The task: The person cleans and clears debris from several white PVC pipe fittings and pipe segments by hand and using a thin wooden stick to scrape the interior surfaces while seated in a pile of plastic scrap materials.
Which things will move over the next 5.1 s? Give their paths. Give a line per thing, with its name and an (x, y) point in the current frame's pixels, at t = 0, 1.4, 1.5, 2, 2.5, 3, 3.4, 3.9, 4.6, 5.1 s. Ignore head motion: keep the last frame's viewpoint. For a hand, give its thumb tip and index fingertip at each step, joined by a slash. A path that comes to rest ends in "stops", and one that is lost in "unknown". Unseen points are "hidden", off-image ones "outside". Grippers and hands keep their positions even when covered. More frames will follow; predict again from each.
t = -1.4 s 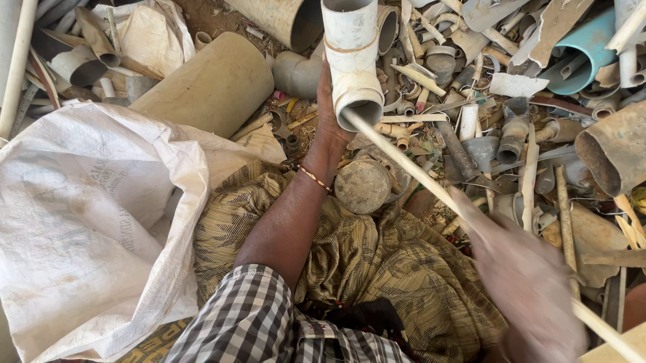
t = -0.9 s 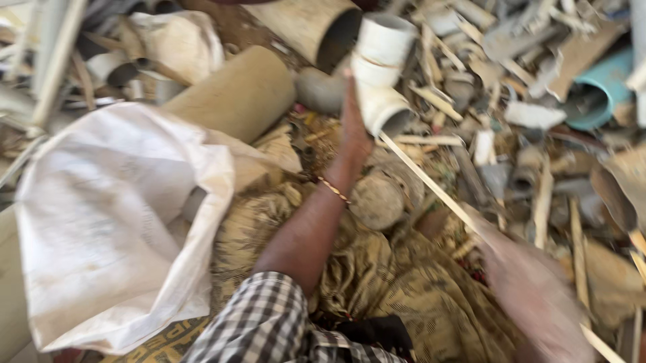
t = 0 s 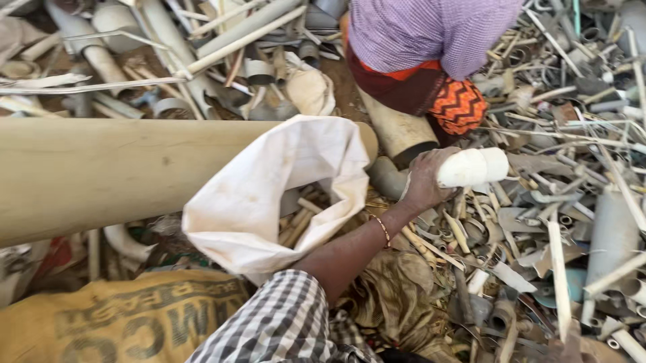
white PVC tee fitting: (466, 168) (415, 175) (402, 167) (409, 166) (411, 167) (409, 167) (409, 169) (408, 170) (416, 166) (414, 168)
long thin cream stick: (560, 302) outside outside (530, 361) outside outside outside outside outside outside
left hand: (455, 187)/(457, 150) (388, 179)/(393, 147) (395, 182)/(402, 151) (394, 184)/(412, 147) (394, 185)/(413, 148) (396, 187)/(412, 149) (393, 187)/(411, 149) (392, 187)/(411, 150) (401, 181)/(415, 147) (404, 188)/(417, 150)
right hand: (488, 286)/(492, 276) outside (531, 353)/(530, 357) (519, 354)/(532, 344) (522, 356)/(535, 350) (523, 355)/(537, 360) (524, 356)/(536, 360) (522, 358)/(532, 348) (529, 357)/(532, 349) outside/(535, 355)

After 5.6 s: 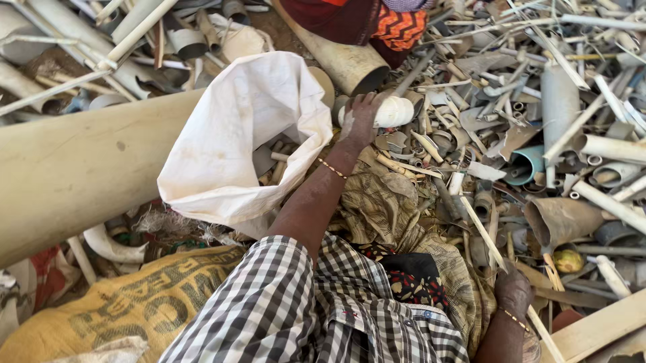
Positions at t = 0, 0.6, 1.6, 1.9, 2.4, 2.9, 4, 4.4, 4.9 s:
long thin cream stick: (511, 281) (511, 280) (510, 283) (501, 273) (511, 286) (519, 290) (510, 295) (509, 291) (510, 284)
left hand: (376, 133)/(387, 94) (376, 131)/(388, 95) (375, 132)/(387, 94) (375, 134)/(382, 93) (375, 130)/(388, 96) (377, 129)/(384, 95) (367, 135)/(376, 102) (368, 134)/(380, 102) (375, 134)/(388, 103)
right hand: (501, 263)/(505, 260) (499, 266)/(503, 258) (500, 267)/(505, 259) (491, 264)/(497, 255) (501, 264)/(500, 258) (504, 267)/(503, 259) (491, 275)/(491, 269) (489, 277)/(490, 263) (494, 274)/(490, 257)

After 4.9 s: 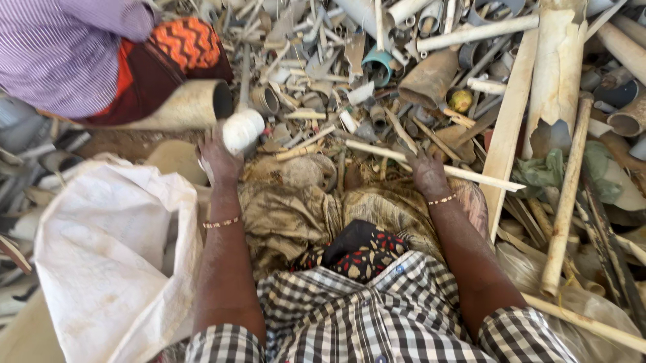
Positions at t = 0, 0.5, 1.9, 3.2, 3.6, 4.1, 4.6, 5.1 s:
white PVC tee fitting: (240, 132) (250, 122) (241, 155) (242, 167) (238, 169) (229, 162) (230, 114) (242, 108)
long thin cream stick: (435, 165) (433, 160) (422, 112) (415, 119) (413, 121) (417, 123) (408, 82) (382, 90)
left hand: (239, 151)/(221, 119) (252, 142)/(236, 106) (247, 175)/(226, 144) (244, 188)/(225, 157) (243, 190)/(221, 160) (237, 182)/(210, 151) (239, 123)/(215, 127) (228, 120)/(245, 115)
right hand: (420, 168)/(409, 158) (422, 163)/(412, 145) (404, 114)/(401, 101) (385, 123)/(378, 116) (385, 128)/(377, 118) (393, 125)/(385, 123) (380, 83)/(377, 79) (367, 99)/(350, 82)

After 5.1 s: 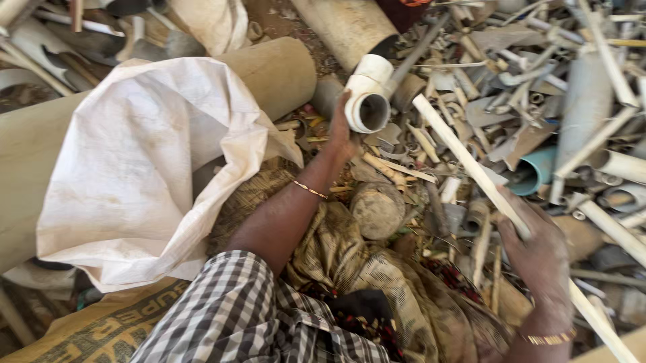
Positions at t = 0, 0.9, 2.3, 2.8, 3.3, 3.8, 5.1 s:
white PVC tee fitting: (367, 93) (390, 119) (374, 116) (377, 116) (372, 123) (380, 130) (376, 138)
long thin cream stick: (527, 233) (527, 271) (462, 240) (476, 263) (514, 268) (512, 275) (465, 263)
left hand: (345, 93)/(363, 99) (384, 131)/(388, 128) (386, 127)/(351, 112) (386, 123)/(357, 113) (368, 117)/(361, 125) (377, 127)/(370, 134) (382, 137)/(358, 131)
right hand: (500, 222)/(502, 189) (486, 238)/(484, 214) (449, 225)/(437, 202) (444, 240)/(435, 215) (488, 253)/(474, 217) (478, 252)/(466, 225) (423, 233)/(420, 208)

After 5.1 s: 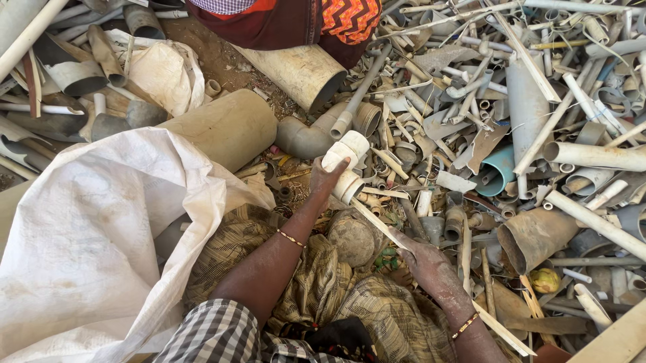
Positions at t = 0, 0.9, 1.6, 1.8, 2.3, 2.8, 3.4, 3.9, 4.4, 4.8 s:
white PVC tee fitting: (344, 163) (344, 162) (348, 158) (348, 158) (348, 159) (348, 159) (346, 153) (303, 133) (312, 141) (327, 143)
long thin cream stick: (442, 277) (445, 279) (446, 278) (447, 275) (450, 276) (446, 276) (451, 272) (463, 223) (504, 265) (472, 265)
left hand: (349, 161)/(328, 158) (348, 162)/(327, 158) (351, 159)/(330, 157) (350, 159)/(329, 155) (352, 160)/(333, 158) (353, 159)/(331, 157) (351, 152)/(330, 152) (308, 133)/(284, 139) (314, 140)/(295, 148) (322, 142)/(312, 147)
right hand: (398, 252)/(392, 227) (398, 251)/(389, 228) (400, 249)/(390, 221) (404, 251)/(392, 220) (403, 248)/(393, 220) (400, 248)/(390, 218) (405, 242)/(397, 214) (451, 223)/(458, 196) (480, 239)/(484, 210) (444, 251)/(441, 225)

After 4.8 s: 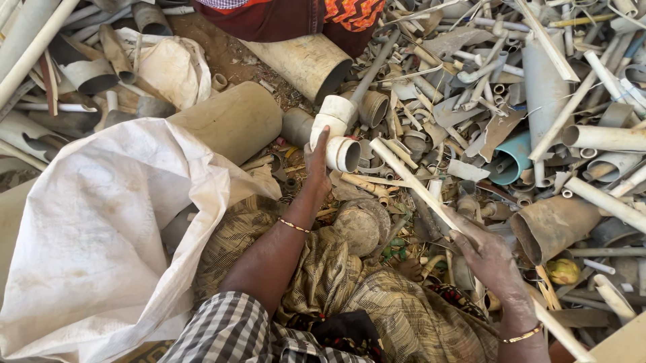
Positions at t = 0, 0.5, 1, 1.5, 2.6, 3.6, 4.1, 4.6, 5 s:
white PVC tee fitting: (332, 131) (337, 135) (335, 144) (340, 145) (337, 136) (346, 145) (346, 146) (353, 144) (348, 140)
long thin cream stick: (482, 252) (464, 250) (467, 260) (465, 266) (470, 258) (466, 271) (483, 289) (467, 285) (461, 288)
left hand: (327, 130)/(317, 136) (330, 133)/(324, 134) (327, 131)/(323, 139) (329, 133)/(324, 142) (331, 127)/(319, 129) (335, 133)/(328, 137) (340, 135)/(330, 137) (335, 134)/(336, 138) (323, 132)/(339, 136)
right hand: (453, 238)/(449, 212) (432, 229)/(420, 206) (430, 229)/(413, 200) (415, 231)/(415, 209) (431, 231)/(424, 205) (421, 240)/(407, 215) (431, 249)/(411, 216) (414, 247)/(411, 219) (423, 262)/(401, 228)

